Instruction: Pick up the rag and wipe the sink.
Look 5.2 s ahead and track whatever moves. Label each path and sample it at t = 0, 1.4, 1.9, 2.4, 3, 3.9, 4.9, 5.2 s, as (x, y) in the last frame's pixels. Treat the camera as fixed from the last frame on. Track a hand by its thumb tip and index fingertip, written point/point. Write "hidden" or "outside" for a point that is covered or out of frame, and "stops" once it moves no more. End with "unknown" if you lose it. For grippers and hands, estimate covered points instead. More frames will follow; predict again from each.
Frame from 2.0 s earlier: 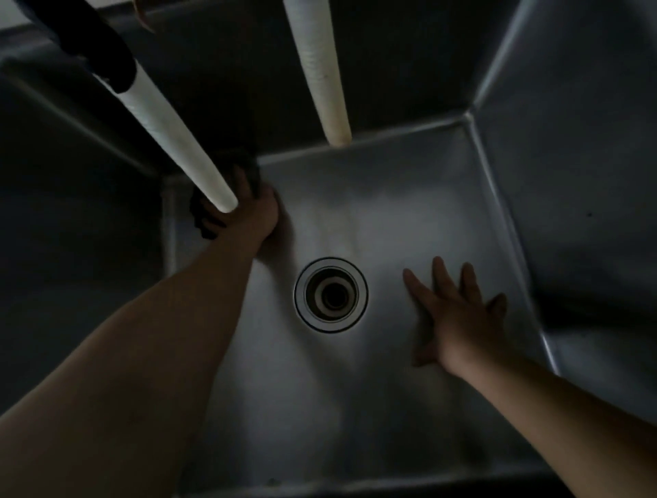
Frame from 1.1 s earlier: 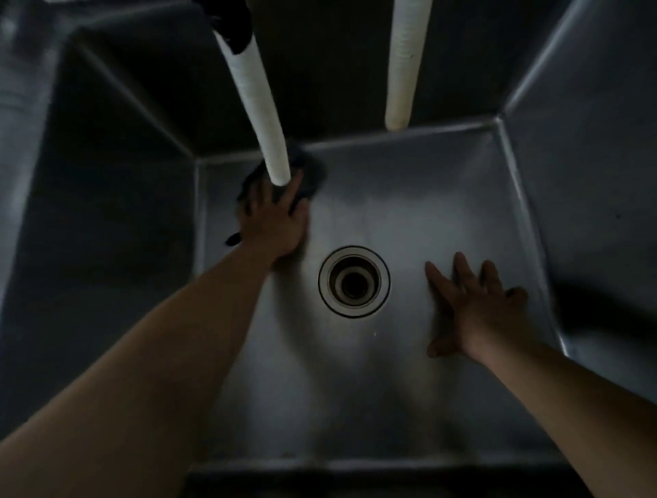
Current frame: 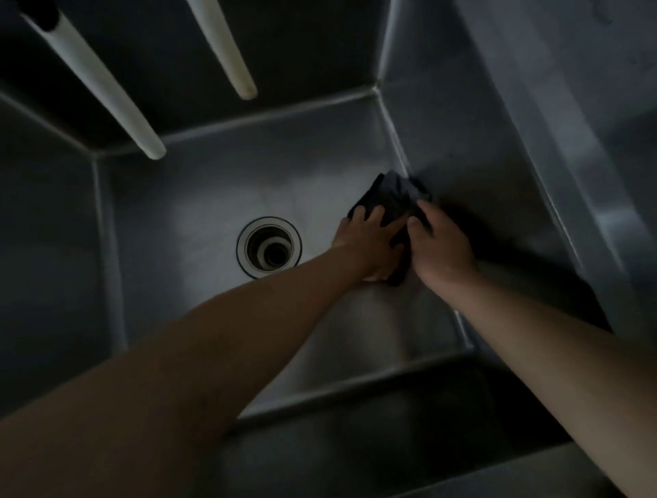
dark gray rag: (390, 211) (154, 395) (383, 292) (389, 341) (216, 391) outside outside outside
left hand: (401, 248)/(402, 212) outside (35, 465)/(57, 435) (34, 480)/(58, 440) (41, 491)/(59, 443) outside outside outside
right hand: (414, 213)/(421, 194) (184, 430)/(148, 414) (387, 329)/(372, 272) (366, 358)/(377, 333) (193, 434)/(201, 404) outside/(1, 486) outside/(527, 480) outside/(636, 466)

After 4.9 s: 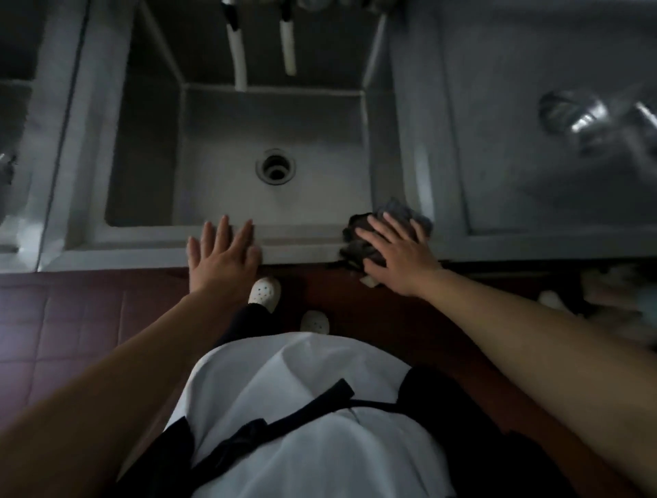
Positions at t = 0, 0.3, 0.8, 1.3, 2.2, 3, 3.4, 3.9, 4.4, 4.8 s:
dark gray rag: (386, 234) (425, 235) (309, 234) (429, 220) (410, 36) (379, 225) (174, 233) (76, 158) (89, 25) (79, 135)
left hand: (256, 246)/(248, 219) (260, 246)/(252, 219) (252, 238)/(250, 219) (320, 220)/(318, 193) (330, 188)/(311, 168) (176, 250)/(154, 219) (71, 285)/(39, 249) outside (31, 191)/(18, 165) (36, 198)/(27, 170)
right hand: (366, 260)/(361, 228) (395, 262)/(398, 232) (284, 266)/(277, 238) (400, 229)/(406, 209) (381, 66)/(382, 38) (346, 236)/(351, 222) (148, 267)/(132, 247) (43, 185)/(43, 160) (63, 23)/(77, 8) (38, 148)/(47, 120)

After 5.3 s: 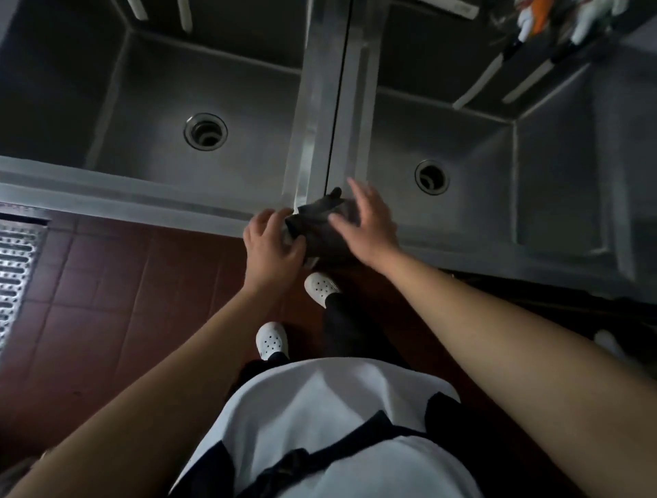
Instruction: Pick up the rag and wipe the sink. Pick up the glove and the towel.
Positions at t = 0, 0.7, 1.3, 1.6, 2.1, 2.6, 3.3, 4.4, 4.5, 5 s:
dark gray rag: (323, 228) (409, 233) (628, 283) (600, 285) (588, 279) (597, 277) hidden hidden hidden hidden
left hand: (299, 239)/(292, 213) (394, 232)/(368, 219) (606, 272)/(603, 241) (571, 302)/(585, 269) (559, 308)/(565, 262) (561, 252)/(557, 201) outside outside outside outside
right hand: (327, 215)/(346, 180) (452, 234)/(461, 233) outside (618, 301)/(618, 279) (610, 284)/(606, 285) (598, 256)/(606, 229) outside outside outside outside

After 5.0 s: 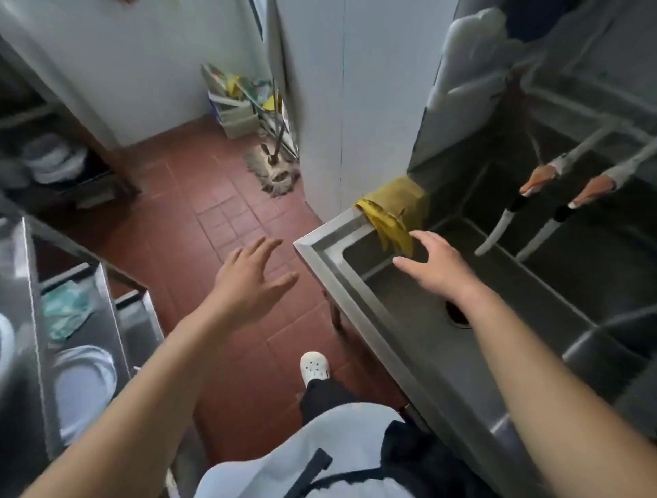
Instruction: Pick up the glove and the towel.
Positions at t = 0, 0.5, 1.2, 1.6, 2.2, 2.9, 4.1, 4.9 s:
olive-yellow towel: (398, 203) (392, 198) (395, 206) (392, 186) (426, 228) outside hidden hidden
yellow rubber glove: (385, 226) (360, 212) (378, 227) (362, 198) (398, 210) outside hidden hidden
left hand: (299, 275)/(283, 237) (320, 216)/(324, 205) (366, 187)/(361, 191) (373, 166)/(374, 145) (410, 181)/(426, 179) outside unknown
right hand: (394, 263)/(410, 235) (365, 211)/(383, 202) (388, 195)/(395, 197) (393, 167)/(398, 169) (429, 223)/(440, 219) outside unknown

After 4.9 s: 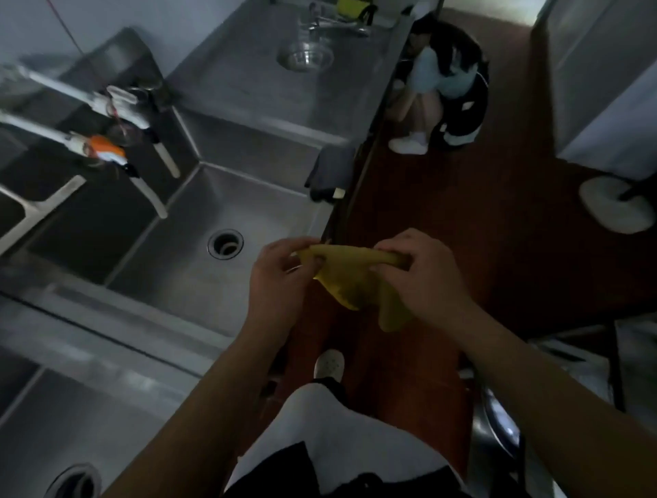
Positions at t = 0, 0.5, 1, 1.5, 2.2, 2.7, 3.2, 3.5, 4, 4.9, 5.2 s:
olive-yellow towel: (368, 277) (359, 185) (355, 186) (307, 231) (302, 237) (308, 237) (308, 237) (308, 237) (308, 237) (315, 161) (352, 117)
yellow rubber glove: hidden hidden hidden (260, 204) (260, 204) (252, 211) (258, 221) (255, 220) (239, 215) (309, 221) (321, 229)
yellow rubber glove: (331, 282) (324, 218) (339, 241) (324, 281) (314, 289) (318, 303) stops
left hand: (320, 256)/(320, 238) (320, 178)/(302, 167) (336, 187)/(325, 180) (315, 248)/(297, 232) (289, 243)/(276, 231) (257, 227)/(251, 225) (245, 230)/(246, 216) (248, 228)/(244, 220) (224, 218)/(223, 220) (280, 234)/(258, 227) (292, 245)/(274, 235)
right hand: (371, 262)/(366, 252) (365, 168)/(358, 156) (349, 167)/(336, 161) (328, 227)/(309, 224) (313, 231)/(301, 224) (309, 192)/(311, 183) (312, 192)/(309, 184) (311, 193)/(309, 185) (309, 194)/(308, 187) (318, 140)/(311, 137) (344, 86)/(340, 86)

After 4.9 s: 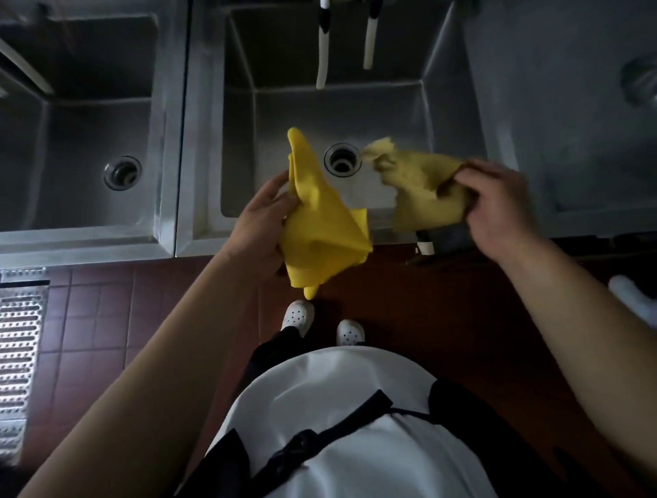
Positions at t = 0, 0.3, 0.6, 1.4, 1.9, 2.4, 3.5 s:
olive-yellow towel: (423, 187) (522, 199) (442, 237) (353, 236) (367, 261) (351, 241) (350, 236)
yellow rubber glove: (321, 221) (351, 241) (338, 236) (330, 238) (338, 231) (322, 222) (311, 237)
left hand: (293, 197)/(294, 171) (317, 218)/(321, 194) (315, 232)/(309, 205) (339, 263)/(341, 254) (335, 265)/(340, 266) (328, 256)/(322, 236) (281, 257)/(285, 236)
right hand: (450, 173)/(445, 162) (563, 156)/(553, 149) (433, 212)/(435, 196) (380, 230)/(385, 216) (390, 236)/(380, 226) (364, 235)/(381, 196) (361, 237)/(360, 211)

